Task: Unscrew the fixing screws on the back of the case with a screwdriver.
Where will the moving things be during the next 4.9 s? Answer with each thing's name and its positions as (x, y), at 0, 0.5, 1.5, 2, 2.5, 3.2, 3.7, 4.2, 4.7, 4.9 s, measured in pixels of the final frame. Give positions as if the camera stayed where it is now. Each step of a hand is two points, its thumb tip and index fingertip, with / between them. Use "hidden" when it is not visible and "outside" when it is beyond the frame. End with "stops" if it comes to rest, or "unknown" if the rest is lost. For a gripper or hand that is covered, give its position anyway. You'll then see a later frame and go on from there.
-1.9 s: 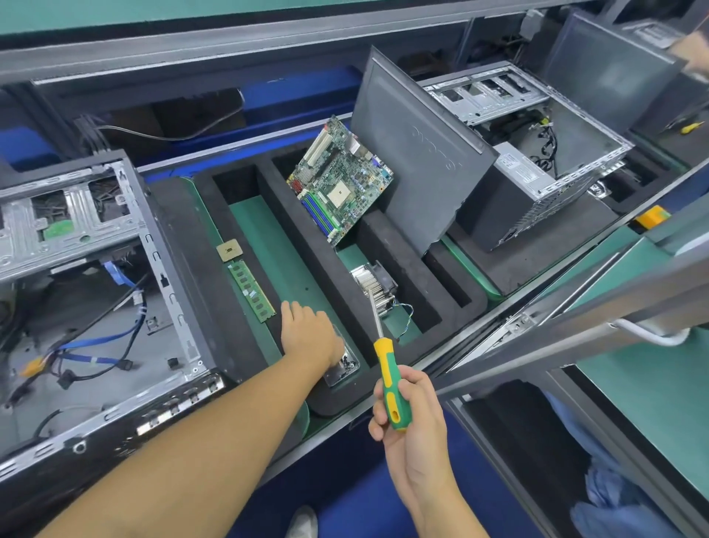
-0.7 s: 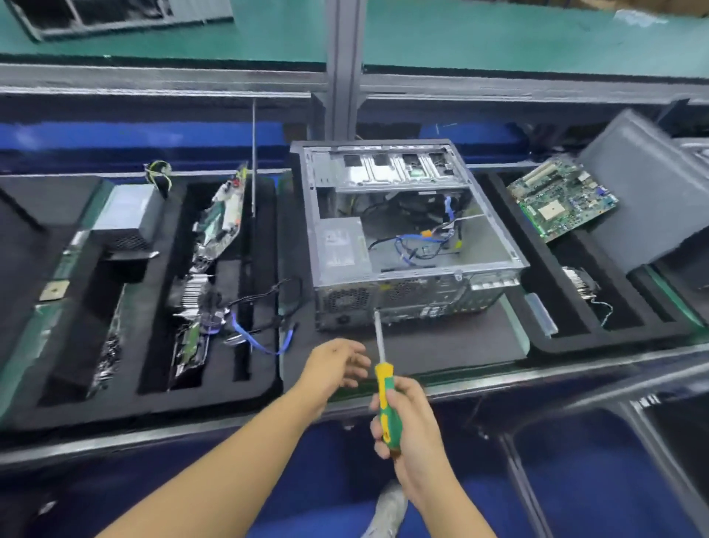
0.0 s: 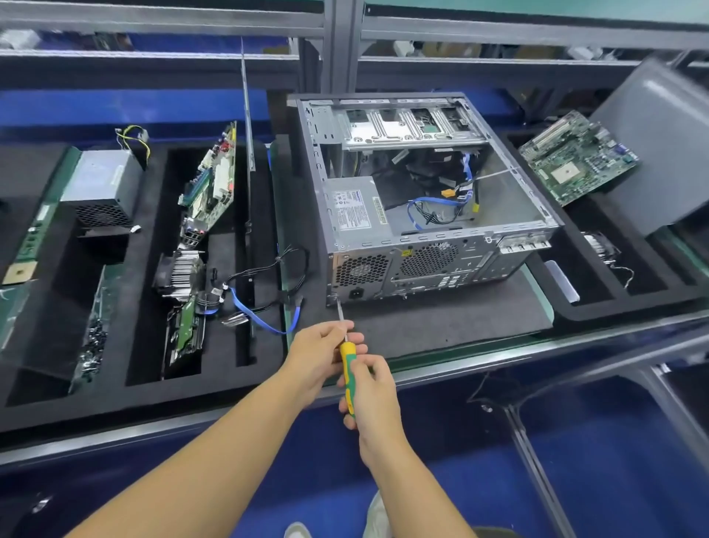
left hand: (340, 329)/(353, 327) (338, 329)/(350, 329) (352, 349)/(360, 345) (354, 358)/(356, 359) (365, 363)/(367, 360) (364, 358)/(367, 365) (362, 358)/(364, 364) (363, 358)/(367, 368) (337, 338)/(347, 342) (340, 300)/(338, 309)
right hand: (352, 361)/(346, 365) (353, 360)/(347, 364) (363, 371)/(342, 391) (359, 385)/(329, 397) (372, 376)/(348, 389) (368, 390)/(361, 392) (361, 387)/(356, 392) (359, 383)/(358, 384) (349, 387)/(352, 383) (345, 390)/(359, 377)

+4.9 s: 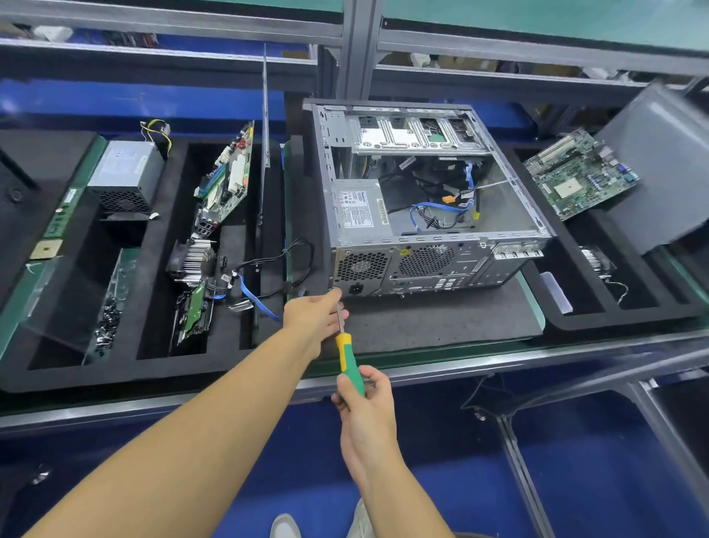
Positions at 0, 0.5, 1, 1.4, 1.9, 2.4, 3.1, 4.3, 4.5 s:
green and yellow screwdriver: (346, 351) (358, 365) (378, 357) (368, 334) (363, 326) stops
left hand: (340, 294)/(338, 303) (337, 306)/(346, 305) (339, 302)/(350, 312) (355, 277)/(372, 285) (353, 272)/(370, 281) (354, 271)/(370, 280) (375, 306)/(382, 329) (362, 311)/(383, 329) (380, 312)/(367, 336)
right hand: (339, 377)/(353, 367) (364, 390)/(365, 387) (381, 384)/(378, 372) (375, 365)/(370, 344) (366, 359)/(362, 337) (366, 354)/(365, 335) (387, 344)/(354, 353) (379, 343)/(373, 352) (354, 355)/(376, 344)

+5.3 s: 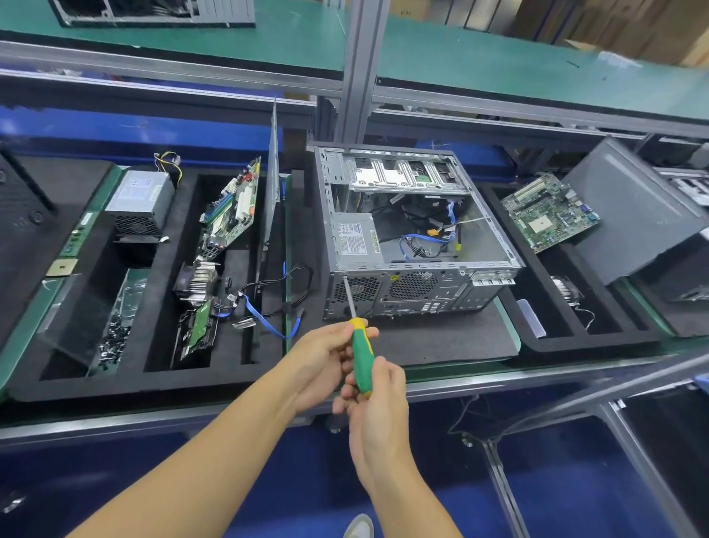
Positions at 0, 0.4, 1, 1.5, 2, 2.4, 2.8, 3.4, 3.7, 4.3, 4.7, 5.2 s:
green and yellow screwdriver: (360, 339) (361, 344) (363, 337) (365, 349) (397, 379) (388, 368) (383, 365) (521, 370) (615, 367) (627, 368) (604, 358) (625, 356)
small metal screw: (345, 277) (345, 278) (345, 277) (342, 288) (349, 323) (354, 348) (352, 351) hidden hidden hidden hidden hidden
left hand: (354, 325)/(373, 332) (362, 332)/(374, 336) (348, 271)/(359, 285) (343, 293)/(354, 293) (353, 331)/(362, 340) (358, 335)/(371, 344) (360, 337)/(372, 345) (463, 341)/(476, 340) (544, 316)/(554, 320) (522, 287)/(524, 296) (522, 297)/(522, 304) (537, 301)/(517, 306)
right hand: (374, 360)/(363, 363) (377, 354)/(363, 360) (350, 366)/(370, 355) (365, 380)/(375, 373) (398, 395)/(402, 382) (387, 388)/(391, 372) (382, 387)/(386, 370) (511, 390)/(507, 366) (606, 379)/(596, 356) (621, 379)/(612, 356) (598, 373)/(589, 349) (624, 371)/(608, 347)

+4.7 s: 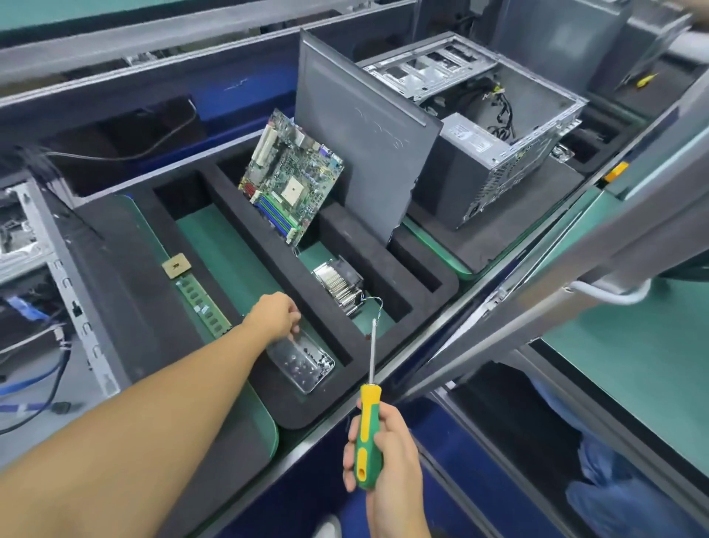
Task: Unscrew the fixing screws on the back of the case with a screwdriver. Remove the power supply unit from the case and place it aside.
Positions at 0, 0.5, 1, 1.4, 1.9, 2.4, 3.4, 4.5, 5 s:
green and yellow screwdriver: (369, 413) (377, 424) (56, 507) outside outside outside outside outside outside
left hand: (295, 314)/(295, 328) (303, 322)/(287, 337) (114, 372)/(143, 365) outside outside outside outside outside outside
right hand: (366, 445)/(345, 413) (379, 454)/(354, 417) (70, 486)/(82, 499) outside outside outside outside outside outside

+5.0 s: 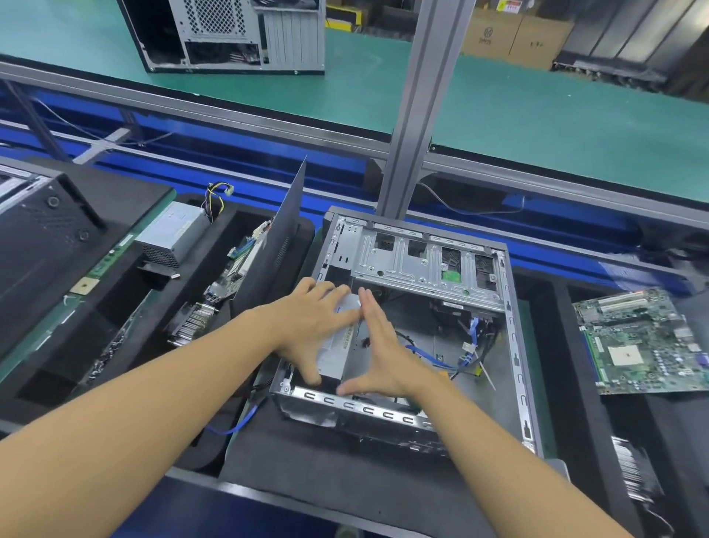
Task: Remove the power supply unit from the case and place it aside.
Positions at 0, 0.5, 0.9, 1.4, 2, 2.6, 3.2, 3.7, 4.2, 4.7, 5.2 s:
grey power supply unit: (336, 342) (333, 337) (336, 328) (360, 321) (381, 318) (529, 226) (628, 260) (699, 269) (639, 312) (561, 291) (538, 317)
left hand: (318, 382)/(357, 305) (317, 373)/(358, 298) (324, 362)/(363, 293) (352, 359)/(385, 288) (401, 333)/(402, 273) (392, 268)/(412, 272) (426, 252)/(406, 265) (568, 175)/(571, 197) (639, 219)/(648, 227) (565, 245)/(569, 248) (540, 269)/(544, 273)
right hand: (329, 391)/(359, 289) (328, 378)/(347, 279) (326, 370)/(357, 272) (354, 360)/(373, 266) (350, 353)/(400, 276) (620, 201)/(641, 153) outside outside (665, 302)/outside (554, 303)/(590, 300) (535, 329)/(557, 320)

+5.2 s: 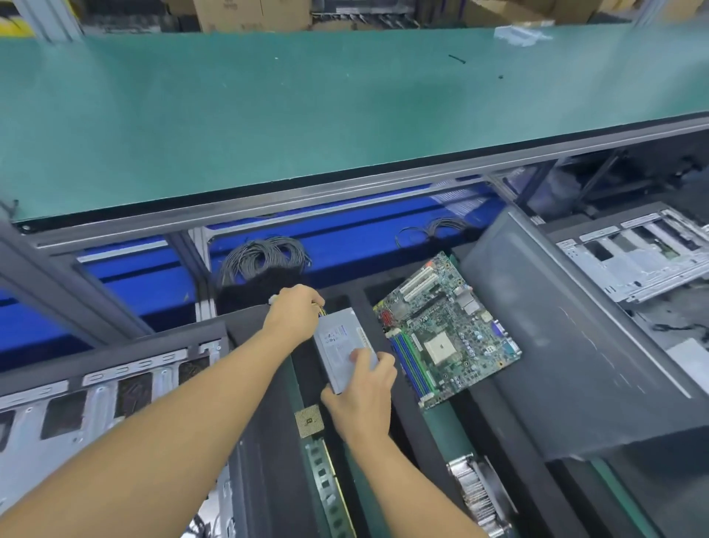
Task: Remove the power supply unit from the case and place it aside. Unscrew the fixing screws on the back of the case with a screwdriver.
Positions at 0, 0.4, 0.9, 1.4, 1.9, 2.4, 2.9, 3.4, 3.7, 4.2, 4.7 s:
grey power supply unit: (343, 349) (347, 363) (349, 363) (347, 381) stops
left hand: (310, 304)/(320, 301) (321, 322)/(334, 313) (338, 387)/(354, 384) (287, 480)/(310, 485) outside outside outside outside outside outside outside
right hand: (332, 388)/(352, 360) (325, 400)/(354, 381) (322, 438)/(344, 413) (333, 517)/(333, 502) outside outside outside outside outside outside outside

